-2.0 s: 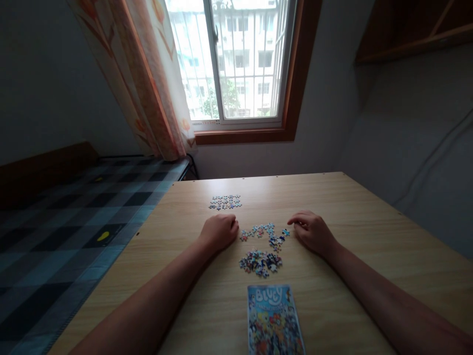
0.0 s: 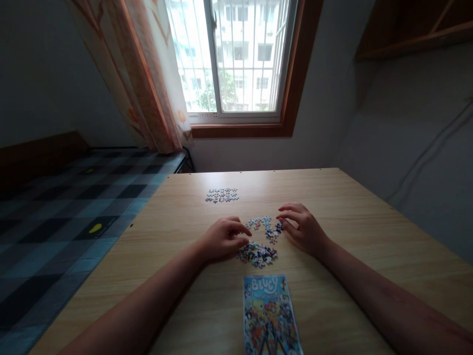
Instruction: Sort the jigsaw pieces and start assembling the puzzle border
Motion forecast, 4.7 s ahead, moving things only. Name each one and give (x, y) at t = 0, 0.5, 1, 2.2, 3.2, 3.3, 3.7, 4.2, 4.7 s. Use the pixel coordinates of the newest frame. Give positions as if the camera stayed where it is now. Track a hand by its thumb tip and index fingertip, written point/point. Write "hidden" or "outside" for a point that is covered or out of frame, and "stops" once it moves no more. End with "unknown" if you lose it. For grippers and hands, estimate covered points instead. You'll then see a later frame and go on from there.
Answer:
dark blue jigsaw piece: hidden (252, 244) (241, 220) (243, 225) hidden hidden hidden hidden hidden
left hand: (248, 241)/(251, 239) (246, 255)/(255, 245) (240, 227)/(242, 218) (244, 236)/(245, 238) (250, 241)/(258, 243) (250, 242)/(255, 243) (249, 239)/(252, 241) (246, 247)/(248, 243) (245, 254)/(245, 254)

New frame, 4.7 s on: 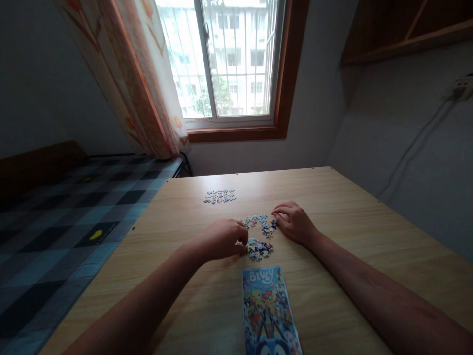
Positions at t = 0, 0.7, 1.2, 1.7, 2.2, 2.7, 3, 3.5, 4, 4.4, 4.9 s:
multicolored jigsaw piece: (245, 246) (213, 210) (206, 212) (206, 210) (206, 207) (206, 208) (220, 218) (234, 224) (233, 225) (233, 225) hidden
left hand: (243, 250)/(243, 250) (211, 211)/(212, 211) (202, 210)/(202, 212) (205, 211)/(206, 211) (203, 210)/(205, 209) (204, 210)/(205, 209) (218, 219)/(220, 219) (230, 224)/(236, 222) (227, 214)/(215, 225) (230, 218)/(228, 230) (246, 240)/(246, 248)
right hand: (276, 214)/(273, 218) (276, 214)/(273, 217) (276, 214)/(274, 217) (276, 215)/(274, 218) (276, 215)/(273, 218) (276, 215)/(274, 218) (276, 215)/(274, 218) (276, 215)/(274, 218) (281, 208)/(276, 209) (282, 206)/(277, 206) (258, 241)/(255, 245)

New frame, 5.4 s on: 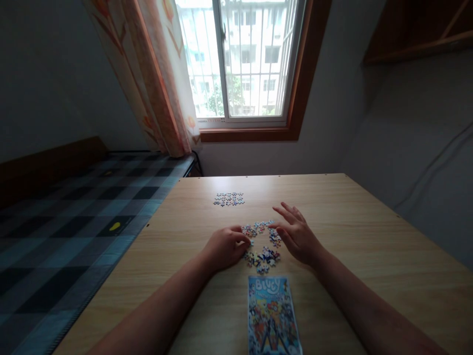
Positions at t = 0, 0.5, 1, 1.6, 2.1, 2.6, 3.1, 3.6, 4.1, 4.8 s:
light teal jigsaw piece: (250, 244) (218, 221) (216, 208) stops
small patterned jigsaw piece: hidden hidden hidden hidden hidden hidden hidden (250, 256) (253, 245) (259, 242)
left hand: (247, 245)/(251, 249) (215, 221)/(217, 223) (211, 214)/(215, 212) (217, 218)/(216, 211) (214, 217)/(218, 211) (214, 216)/(217, 210) (241, 238)/(231, 244) (244, 248)/(230, 248) (243, 245)/(229, 248) (246, 257)/(248, 253)
right hand: (277, 229)/(267, 228) (284, 223)/(276, 225) (281, 223)/(275, 226) (278, 225)/(275, 229) (278, 225)/(275, 228) (278, 226)/(275, 228) (259, 258)/(256, 252) (251, 261)/(252, 253) (257, 246)/(255, 248) (270, 231)/(267, 231)

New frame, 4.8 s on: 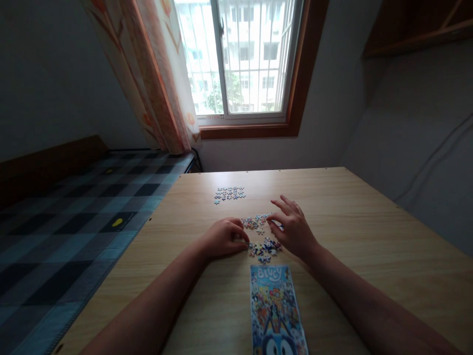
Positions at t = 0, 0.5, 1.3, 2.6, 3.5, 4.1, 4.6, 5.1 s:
dark multicolored jigsaw piece: (248, 244) (239, 220) (222, 211) (222, 203) stops
blue and white jigsaw piece: hidden (246, 241) (246, 241) (246, 241) (246, 241) (246, 241) (246, 238) (239, 224)
left hand: (247, 247)/(249, 244) (239, 221)/(235, 223) (223, 217)/(221, 224) (229, 215)/(223, 207) (229, 215)/(222, 206) (243, 236)/(236, 232) (246, 242)/(243, 238) (230, 218)/(231, 222)
right hand: (270, 222)/(268, 222) (267, 236)/(260, 235) (273, 224)/(265, 225) (267, 225)/(260, 227) (268, 224)/(261, 226) (264, 242)/(257, 242) (269, 225)/(261, 226) (269, 225)/(262, 225)

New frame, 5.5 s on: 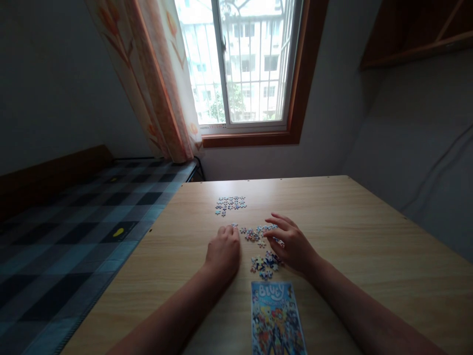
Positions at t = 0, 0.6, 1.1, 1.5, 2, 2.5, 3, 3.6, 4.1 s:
blue and white jigsaw piece: (235, 226) (231, 215) stops
left hand: (231, 243)/(238, 231) (226, 225)/(231, 217) (226, 221)/(227, 211) (231, 222)/(231, 215) (230, 221)/(230, 215) (229, 221)/(230, 214) (251, 254)/(238, 253) (258, 254)/(242, 255) (254, 252)/(238, 251)
right hand: (271, 237)/(264, 237) (269, 237)/(263, 238) (270, 236)/(263, 237) (270, 236)/(263, 237) (270, 236)/(263, 237) (271, 237)/(263, 238) (259, 262)/(257, 259) (268, 251)/(265, 253) (270, 247)/(267, 249)

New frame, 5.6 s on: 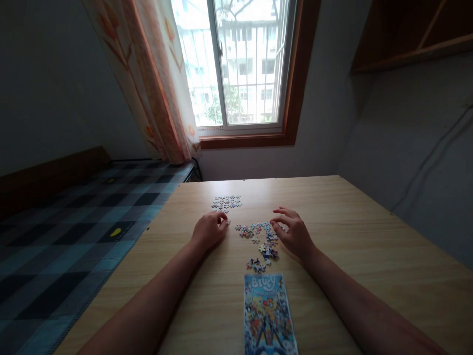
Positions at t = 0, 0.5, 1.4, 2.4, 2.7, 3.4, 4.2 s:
pale multicolored jigsaw piece: (228, 221) (232, 213) stops
pale blue jigsaw piece: hidden hidden hidden (271, 251) (269, 250) (250, 214) (239, 212)
left hand: (226, 222)/(227, 223) (229, 225)/(232, 218) (230, 222)/(232, 213) (239, 230)/(240, 231) (235, 225)/(235, 228) stops
right hand: (274, 222)/(271, 225) (286, 210)/(284, 212) (283, 212)/(281, 215) (277, 255)/(271, 255) (275, 254)/(276, 255) (250, 213)/(251, 212) (241, 212)/(239, 213)

